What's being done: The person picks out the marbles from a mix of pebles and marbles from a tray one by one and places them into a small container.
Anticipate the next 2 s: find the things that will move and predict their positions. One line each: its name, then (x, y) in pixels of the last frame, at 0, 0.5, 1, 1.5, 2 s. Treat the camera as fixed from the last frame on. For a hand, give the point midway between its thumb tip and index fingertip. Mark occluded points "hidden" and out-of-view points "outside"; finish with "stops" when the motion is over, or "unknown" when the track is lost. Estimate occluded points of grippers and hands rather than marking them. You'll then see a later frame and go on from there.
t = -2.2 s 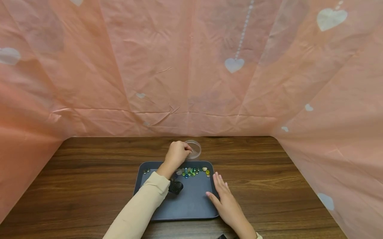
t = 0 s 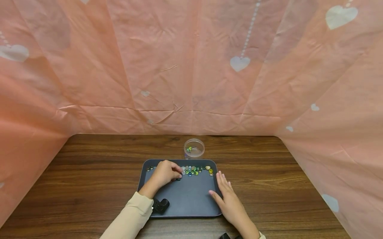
blue glass marble: (181, 174) (182, 168) (185, 154) (192, 142) hidden
left hand: (186, 175) (186, 168) (187, 152) (194, 141) unknown

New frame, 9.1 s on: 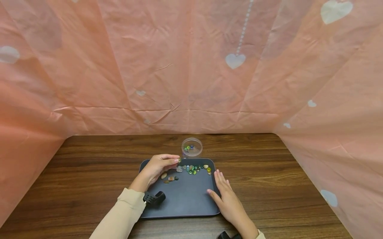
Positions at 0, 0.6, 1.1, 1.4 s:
green and yellow glass marble: (180, 160) (183, 145) (192, 145) hidden
left hand: (182, 160) (186, 145) (196, 144) unknown

